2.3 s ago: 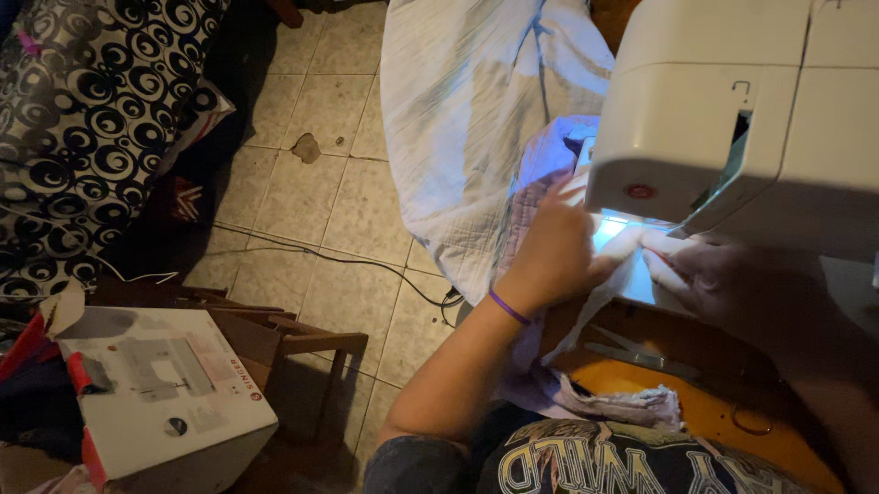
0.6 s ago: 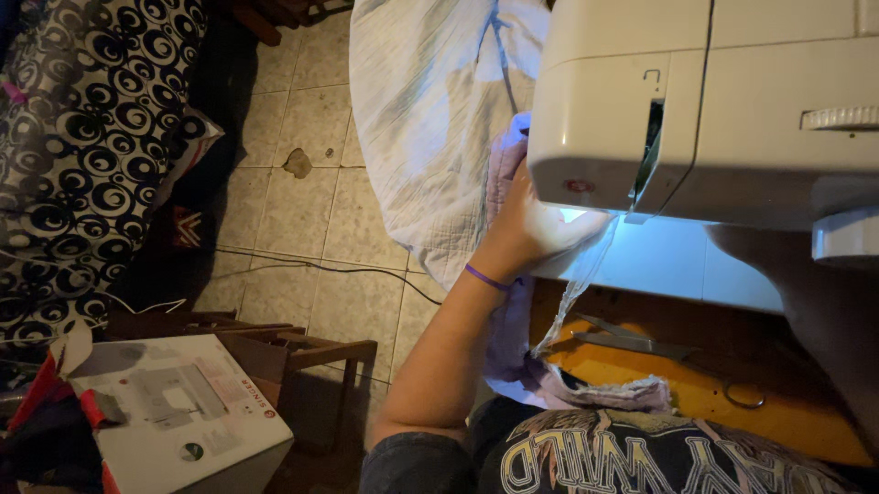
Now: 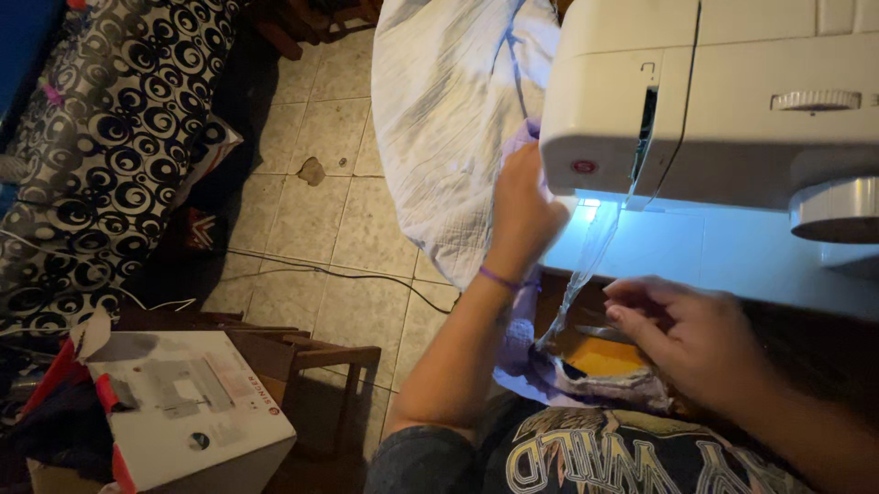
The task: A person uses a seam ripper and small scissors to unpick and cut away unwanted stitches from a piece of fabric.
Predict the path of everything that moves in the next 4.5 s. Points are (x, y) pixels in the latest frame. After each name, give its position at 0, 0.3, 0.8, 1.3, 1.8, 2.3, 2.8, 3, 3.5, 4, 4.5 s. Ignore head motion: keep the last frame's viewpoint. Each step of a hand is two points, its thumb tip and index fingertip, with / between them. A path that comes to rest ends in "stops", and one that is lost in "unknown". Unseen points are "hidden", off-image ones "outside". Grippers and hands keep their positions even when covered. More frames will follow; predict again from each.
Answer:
white fabric strip: (584, 268) (584, 269) (623, 294) (608, 260) (607, 263) (606, 266) (610, 262) (610, 265) (610, 260) (602, 270) (589, 269)
lilac and white quilted fabric: (494, 172) (504, 206) stops
left hand: (551, 198)/(561, 162) (558, 322)/(554, 323) (635, 392)/(636, 383) (603, 287)/(606, 292) (602, 297)/(604, 298) (600, 293)/(604, 295) (599, 293)/(607, 306) (587, 289)/(597, 298) (584, 281)/(587, 284) (595, 310)/(568, 312) (571, 303)/(549, 311)
right hand: (617, 310)/(610, 295) (589, 323)/(574, 308) (619, 296)/(607, 303) (627, 299)/(611, 300) (614, 290)/(609, 290) (618, 291)/(617, 289) (615, 269)/(610, 296) (618, 270)/(611, 290) (619, 271)/(617, 299) (603, 301)/(605, 307) (609, 302)/(609, 309)

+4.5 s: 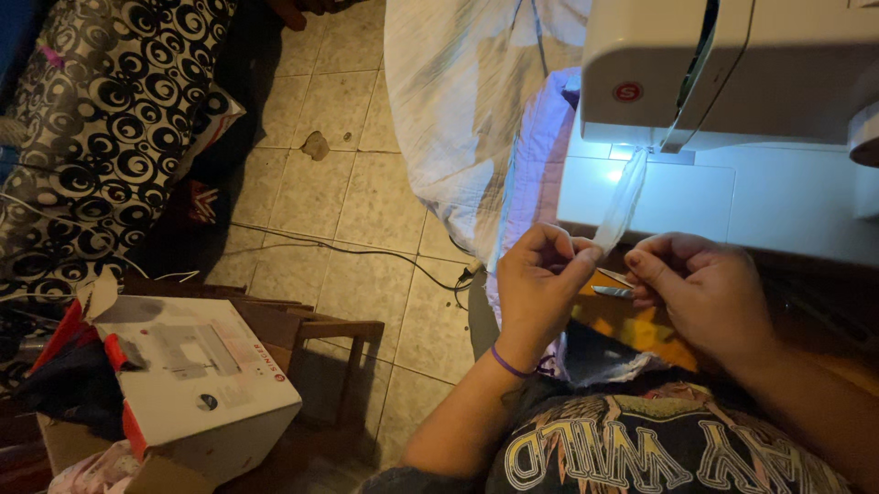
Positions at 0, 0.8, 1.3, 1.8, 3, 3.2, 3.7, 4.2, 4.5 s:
white fabric strip: (614, 220) (615, 223) (621, 226) (613, 225) (630, 229) (630, 232) (628, 230) (622, 213) (614, 224)
left hand: (595, 252)/(572, 260) (596, 253)/(571, 264) (605, 263)/(581, 274) (589, 262)/(553, 268) (612, 279)/(607, 265) (609, 304)/(603, 290) (620, 283)/(620, 270) (609, 241)/(618, 248) (590, 278)/(595, 287)
right hand: (632, 256)/(631, 263) (622, 260)/(621, 261) (622, 255)/(622, 257) (632, 251)/(629, 259) (635, 241)/(629, 254) (635, 242)/(630, 252) (681, 298)/(676, 287) (650, 249)/(646, 217) (648, 295)/(641, 276)

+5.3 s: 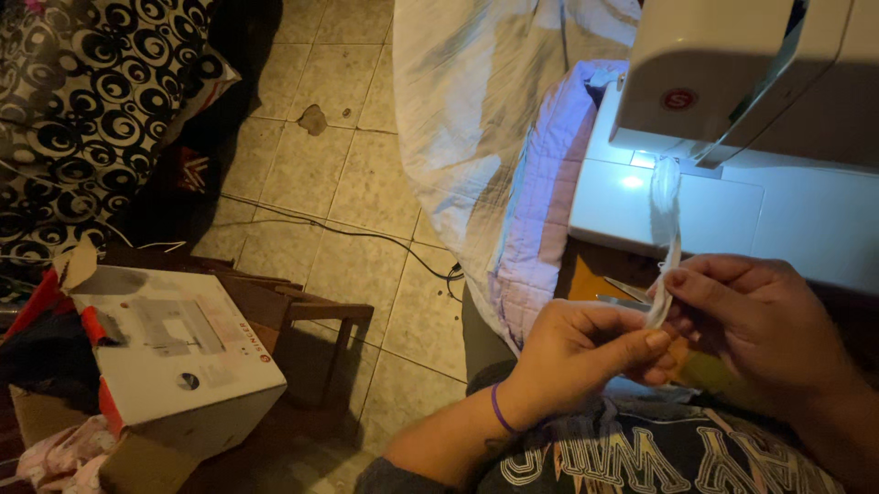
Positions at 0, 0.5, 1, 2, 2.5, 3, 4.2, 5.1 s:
white fabric strip: (670, 247) (661, 247) (652, 247) (637, 252) (643, 247) (639, 237) (653, 230) (653, 229)
small thread snips: hidden hidden hidden hidden hidden (833, 360) (694, 263) (696, 259)
left hand: (661, 342)/(673, 341) (638, 311)/(657, 325) (631, 315)/(650, 324) (613, 331)/(621, 318) (613, 313)/(628, 321) (615, 307)/(622, 287) (637, 275)/(636, 270) (628, 275)/(631, 269)
right hand: (674, 283)/(661, 287) (670, 289)/(660, 302) (780, 341)/(787, 324) (763, 377)/(749, 333) unknown

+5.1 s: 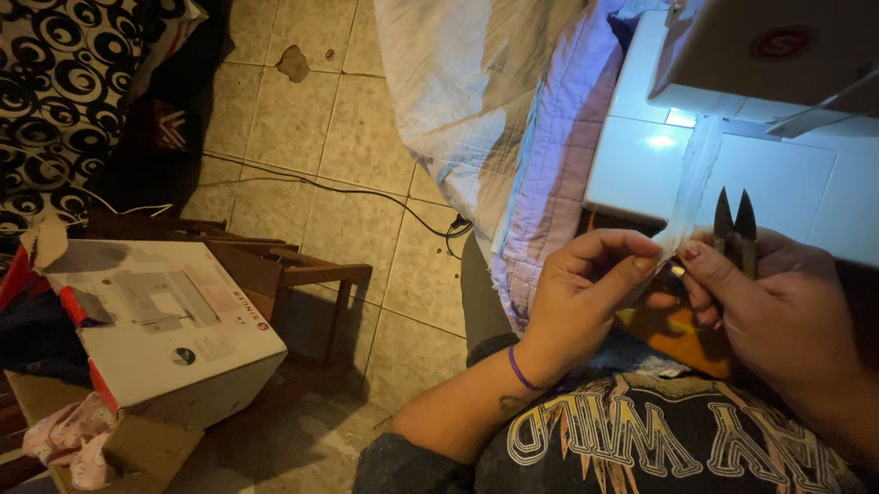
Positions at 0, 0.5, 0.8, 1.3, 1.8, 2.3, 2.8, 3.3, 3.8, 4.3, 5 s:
white fabric strip: (684, 206) (681, 208) (684, 208) (682, 200) (664, 228) (692, 260) (697, 277) (723, 256) (767, 258) (735, 257) (712, 257)
lilac and white quilted fabric: (543, 117) (543, 117) (543, 117) (543, 117) (543, 117) (533, 160) (529, 179) (545, 161) (557, 147) (551, 156) (551, 156)
small thread snips: (735, 243) (736, 252) (712, 274) (717, 286) (698, 290) (731, 279) (776, 263) (778, 270) (817, 314) (799, 343) (778, 351)
left hand: (650, 263)/(653, 254) (664, 270)/(651, 244) (665, 268)/(650, 244) (660, 269)/(667, 240) (634, 337)/(635, 319) (611, 374)/(615, 350) (588, 388)/(614, 387) (626, 357)/(638, 340) (694, 380)/(710, 364) (694, 350)/(692, 357) (695, 361)/(696, 351)
right hand: (684, 242)/(682, 277) (690, 250)/(683, 270) (703, 288)/(678, 307) (712, 299)/(692, 332) (687, 319)/(670, 315) (668, 311)/(661, 303) (710, 243)/(710, 262) (717, 259)/(714, 272) (747, 311)/(754, 315) (734, 346)/(731, 342) (722, 340)/(714, 331)

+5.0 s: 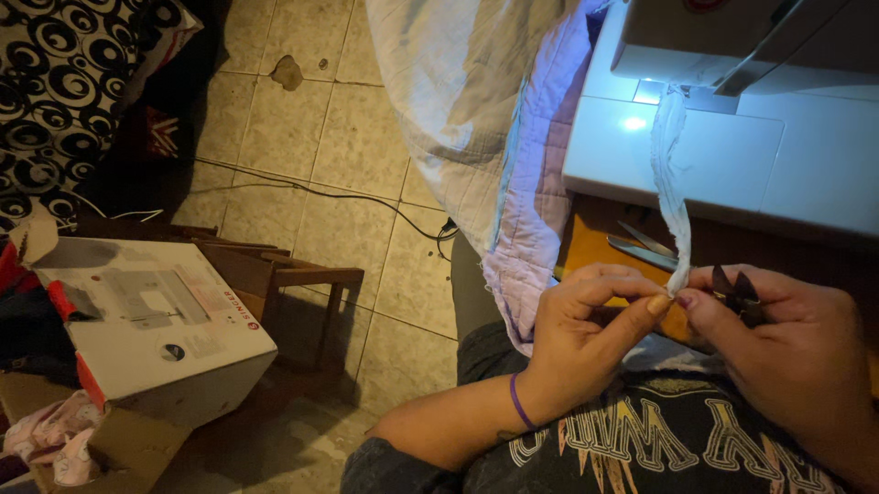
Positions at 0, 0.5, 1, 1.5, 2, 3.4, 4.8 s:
white fabric strip: (674, 213) (670, 218) (659, 218) (662, 219) (654, 218) (656, 216) (658, 207)
small thread snips: (738, 299) (727, 316) (723, 288) (717, 308) (725, 296) (720, 295) (733, 285)
left hand: (660, 304)/(661, 296) (663, 302)/(657, 306) (630, 296)/(634, 301) (653, 297)/(648, 298) (628, 282)/(632, 289) (623, 283)/(630, 285) (641, 277)/(650, 271)
right hand: (688, 294)/(681, 287) (686, 304)/(682, 292) (679, 302)/(668, 301) (675, 314)/(663, 321) (676, 305)/(665, 310) (687, 298)/(673, 295) (714, 299)/(673, 300)

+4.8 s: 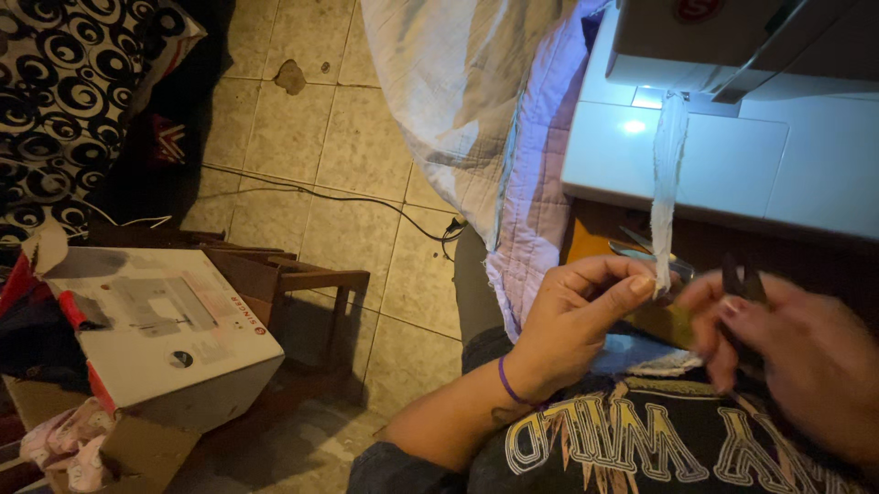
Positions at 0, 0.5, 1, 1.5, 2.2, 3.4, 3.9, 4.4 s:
white fabric strip: (663, 213) (664, 217) (666, 218) (670, 210) (677, 208) (668, 209) (688, 210) (689, 208)
small thread snips: (743, 291) (684, 343) (674, 341) (672, 336) (666, 312) (680, 333) (715, 318) (710, 326)
left hand: (646, 285)/(656, 278) (648, 283)/(661, 286) (649, 284)/(662, 296) (653, 287)/(663, 291) (660, 293)/(665, 297) (646, 292)/(648, 283) (633, 286)/(640, 279) (683, 285)/(688, 272)
right hand: (723, 306)/(681, 306) (690, 318)/(654, 363) (687, 318)/(649, 359) (685, 313)/(650, 363) (672, 320)/(664, 366) (683, 301)/(660, 345) (724, 286)/(694, 331) (719, 294)/(688, 340)

